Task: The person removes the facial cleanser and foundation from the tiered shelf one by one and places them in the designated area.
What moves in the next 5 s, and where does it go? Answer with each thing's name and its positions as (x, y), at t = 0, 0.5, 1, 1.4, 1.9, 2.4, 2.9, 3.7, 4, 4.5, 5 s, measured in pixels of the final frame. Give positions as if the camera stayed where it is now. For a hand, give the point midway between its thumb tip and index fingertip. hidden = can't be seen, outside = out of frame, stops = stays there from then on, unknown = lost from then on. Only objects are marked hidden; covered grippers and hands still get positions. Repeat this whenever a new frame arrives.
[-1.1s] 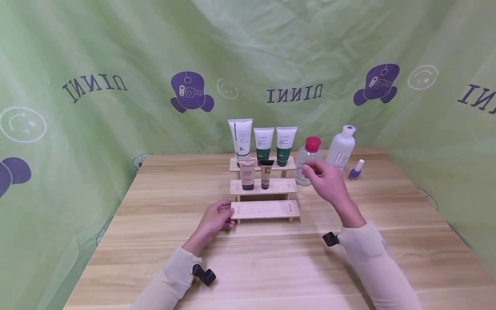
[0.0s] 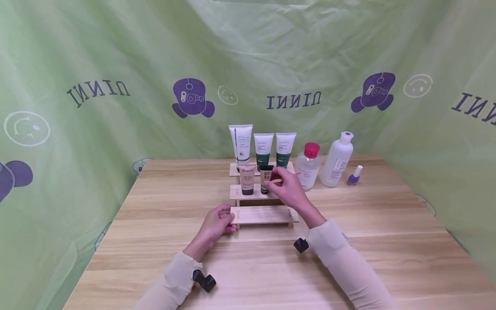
slim beige foundation tube with black cap: (265, 179) (265, 180) (273, 179) (298, 176) (326, 187) (321, 198) (314, 208) (311, 214) stops
right hand: (266, 180) (266, 180) (274, 180) (299, 177) (328, 185) (323, 196) (315, 206) (311, 213) stops

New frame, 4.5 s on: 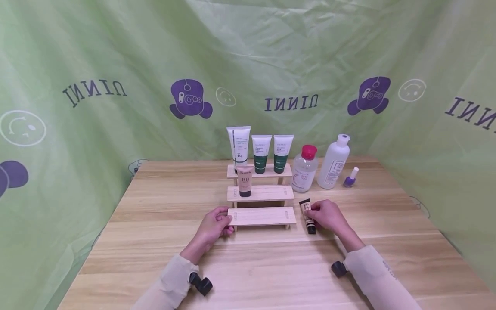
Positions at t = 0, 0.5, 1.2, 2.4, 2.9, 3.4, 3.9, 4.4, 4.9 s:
pink BB cream tube with black cap: (245, 181) (245, 181) (245, 181) (245, 181) (245, 181) (245, 182) (246, 182) (253, 184) (275, 185)
right hand: (308, 214) (311, 213) (314, 211) (281, 178) (251, 179) (242, 183) (244, 184) (250, 186) (273, 186)

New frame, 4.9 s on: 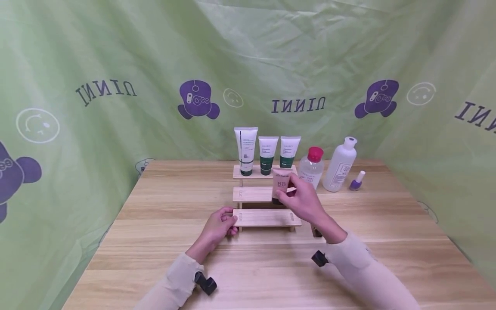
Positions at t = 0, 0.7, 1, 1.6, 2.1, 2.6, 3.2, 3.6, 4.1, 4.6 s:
pink BB cream tube with black cap: (281, 186) (322, 200) (328, 200) (337, 205) (339, 212) (338, 216) stops
right hand: (279, 187) (321, 201) (327, 202) (337, 205) (341, 212) (340, 215) (339, 216) (342, 215) (344, 217) (343, 212)

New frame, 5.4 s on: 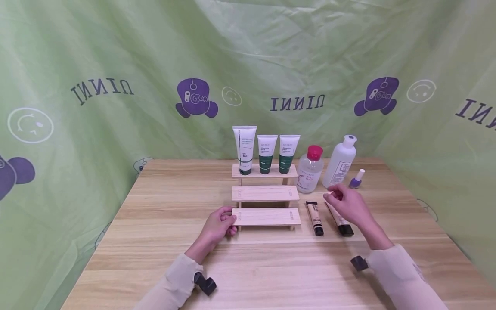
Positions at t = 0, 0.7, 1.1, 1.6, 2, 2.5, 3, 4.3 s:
white and green facial cleanser tube: (287, 154) (287, 154) (287, 154) (287, 154) (287, 154) (287, 155) (289, 156) (338, 184)
right hand: (328, 193) (308, 170) (301, 161) (292, 154) (290, 153) (287, 155) (289, 157) (339, 184)

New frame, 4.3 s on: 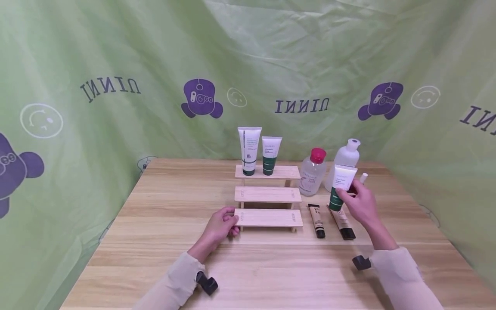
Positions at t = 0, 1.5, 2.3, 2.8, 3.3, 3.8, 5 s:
white and green facial cleanser tube: (341, 187) (358, 211) (356, 216) stops
right hand: (342, 186) (360, 210) (359, 216) (359, 215) (358, 216) (360, 214) (368, 209)

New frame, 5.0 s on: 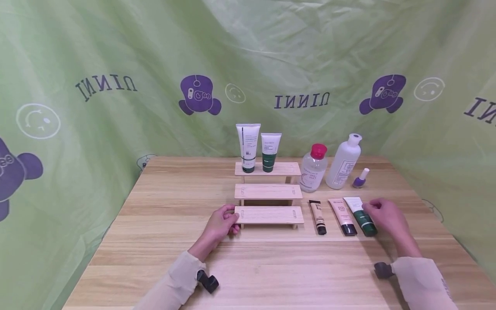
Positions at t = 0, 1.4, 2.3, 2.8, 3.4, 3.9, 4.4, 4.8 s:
right hand: (370, 205) (351, 174) (306, 170) (293, 170) (285, 162) (279, 158) (272, 156) (270, 157)

